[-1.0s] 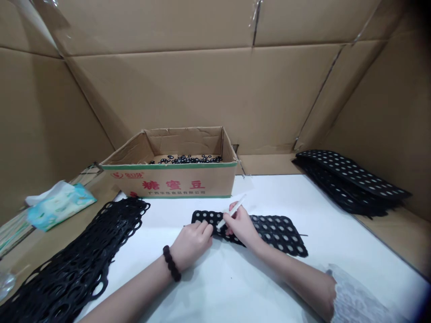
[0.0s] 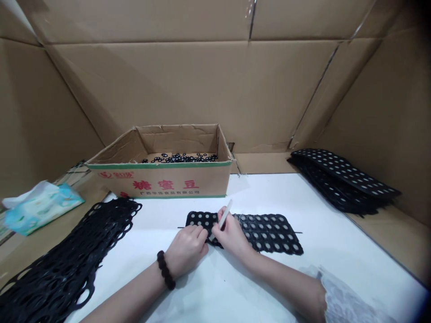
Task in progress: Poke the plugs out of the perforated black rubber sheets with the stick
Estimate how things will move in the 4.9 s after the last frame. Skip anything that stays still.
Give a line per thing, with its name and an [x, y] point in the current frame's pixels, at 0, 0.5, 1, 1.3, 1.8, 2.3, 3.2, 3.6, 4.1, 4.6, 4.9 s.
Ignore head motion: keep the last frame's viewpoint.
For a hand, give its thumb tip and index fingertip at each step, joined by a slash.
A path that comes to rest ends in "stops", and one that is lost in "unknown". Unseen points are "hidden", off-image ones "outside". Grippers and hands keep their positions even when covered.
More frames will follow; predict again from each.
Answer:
perforated black rubber sheet: [246, 231] [248, 231] [247, 230] [247, 231] [247, 230] [244, 233] [242, 237] [241, 238] [241, 235] [238, 236] [237, 235]
white stick: [223, 219] [228, 214] [225, 214] [224, 214] [224, 214] [225, 211] [232, 223] [233, 225] [226, 236] [229, 226] [227, 232]
left hand: [201, 240]/[202, 245] [202, 240]/[203, 236] [201, 231]/[203, 233] [199, 232]/[203, 233] [203, 227]/[204, 229] [203, 227]/[204, 218] [198, 227]/[206, 222] [203, 223]/[205, 227] [205, 225]/[204, 231] [202, 220]/[200, 225] [200, 228]/[201, 229]
right hand: [219, 226]/[220, 222] [221, 220]/[225, 218] [220, 217]/[224, 215] [220, 217]/[223, 216] [219, 221]/[221, 217] [220, 211]/[222, 213] [219, 222]/[222, 227] [221, 221]/[224, 225] [214, 222]/[214, 226] [217, 223]/[222, 235] [214, 227]/[220, 236]

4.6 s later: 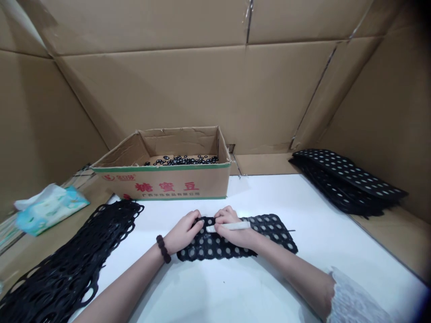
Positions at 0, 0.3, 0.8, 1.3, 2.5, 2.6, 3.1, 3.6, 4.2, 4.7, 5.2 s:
white stick: [229, 227] [227, 233] [224, 229] [234, 224] [234, 226] [233, 228] [231, 223] [232, 235] [228, 215] [227, 219] [230, 226]
left hand: [202, 221]/[201, 226] [200, 229]/[201, 230] [200, 228]/[202, 231] [203, 222]/[202, 228] [208, 228]/[202, 232] [209, 228]/[204, 233] [207, 225]/[205, 230] [205, 223]/[206, 218] [207, 241]/[207, 231] [207, 237]/[208, 234] [206, 246]/[209, 235]
right hand: [217, 225]/[222, 236] [214, 228]/[220, 237] [214, 223]/[218, 232] [221, 218]/[225, 232] [221, 222]/[227, 236] [220, 224]/[224, 237] [220, 219]/[223, 229] [221, 228]/[219, 228] [221, 220]/[220, 225] [218, 224]/[221, 228] [220, 229]/[223, 232]

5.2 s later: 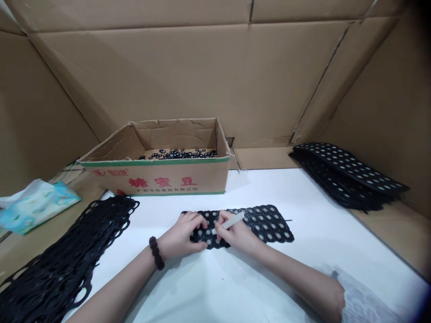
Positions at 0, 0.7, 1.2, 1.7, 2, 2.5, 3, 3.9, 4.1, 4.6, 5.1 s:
white stick: [228, 223] [227, 230] [223, 217] [224, 221] [227, 243] [229, 242] [229, 251] [236, 240] [234, 230] [224, 214] [224, 209]
left hand: [204, 244]/[207, 231] [203, 252]/[204, 230] [204, 253]/[205, 228] [203, 236]/[207, 230] [203, 238]/[207, 229] [203, 238]/[208, 228] [203, 236]/[210, 227] [204, 234]/[211, 230] [205, 238]/[209, 229] [204, 242]/[203, 234] [203, 229]/[202, 230]
right hand: [218, 226]/[221, 229] [216, 237]/[222, 237] [213, 230]/[217, 231] [213, 233]/[212, 234] [218, 242]/[212, 243] [221, 243]/[215, 243] [222, 240]/[214, 243] [224, 237]/[221, 238] [220, 232]/[218, 233] [215, 219]/[217, 221] [218, 216]/[219, 212]

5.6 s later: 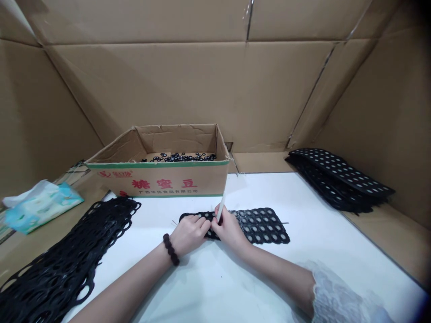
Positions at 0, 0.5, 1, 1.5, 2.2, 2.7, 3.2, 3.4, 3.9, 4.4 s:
white stick: [220, 210] [225, 209] [225, 209] [221, 209] [225, 217] [226, 216] [223, 215] [228, 212] [235, 218] [215, 220]
left hand: [207, 230]/[206, 232] [204, 231]/[203, 231] [205, 231]/[204, 230] [202, 227]/[203, 228] [203, 238]/[202, 239] [204, 234]/[199, 240] [202, 232]/[199, 237] [202, 235]/[206, 232] [213, 229]/[211, 223] [206, 205]/[207, 204]
right hand: [218, 221]/[216, 215] [219, 213]/[222, 212] [219, 212]/[222, 211] [217, 218]/[217, 214] [220, 220]/[223, 217] [221, 220]/[223, 217] [216, 226]/[218, 223] [220, 211]/[224, 212] [231, 219]/[228, 219] [224, 230]/[223, 238]

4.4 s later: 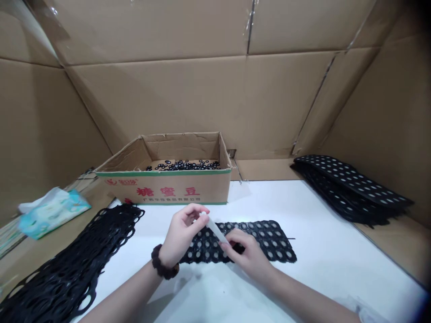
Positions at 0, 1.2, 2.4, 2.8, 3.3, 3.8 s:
white stick: [216, 231] [227, 234] [223, 230] [226, 221] [228, 226] [231, 227]
left hand: [207, 215]/[208, 214] [230, 215]/[234, 231] [227, 211]/[235, 224] [233, 220]/[239, 228] [231, 225]/[237, 238] [236, 226]/[242, 240]
right hand: [225, 241]/[225, 250] [225, 246]/[225, 263] [223, 239]/[220, 249] [225, 238]/[217, 235] stops

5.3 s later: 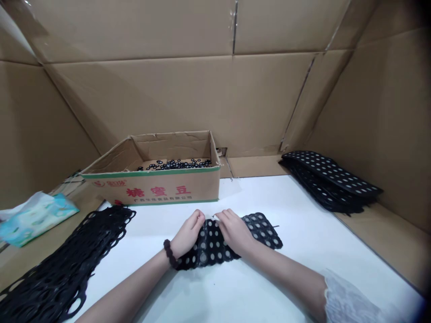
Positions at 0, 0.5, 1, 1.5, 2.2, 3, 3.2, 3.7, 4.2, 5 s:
perforated black rubber sheet: [226, 240] [225, 240] [223, 240] [220, 240] [219, 243] stops
white stick: [217, 218] [220, 212] [221, 213] [217, 224] [217, 227] [229, 255] [229, 254] [226, 246] [229, 248] [213, 235]
left hand: [203, 215]/[204, 223] [205, 203]/[212, 224] [206, 202]/[205, 221] [195, 225]/[200, 225] [189, 234]/[198, 234] [191, 235]/[195, 235] [191, 235]/[195, 236] [196, 230]/[199, 228] [205, 224]/[200, 228] [202, 225]/[201, 228]
right hand: [220, 221]/[215, 223] [221, 214]/[220, 221] [223, 215]/[220, 218] [214, 225]/[218, 224] [215, 228]/[218, 228] [216, 238]/[224, 239] [217, 236]/[225, 238] [212, 231]/[219, 237] [210, 228]/[218, 236] [212, 235]/[221, 240]

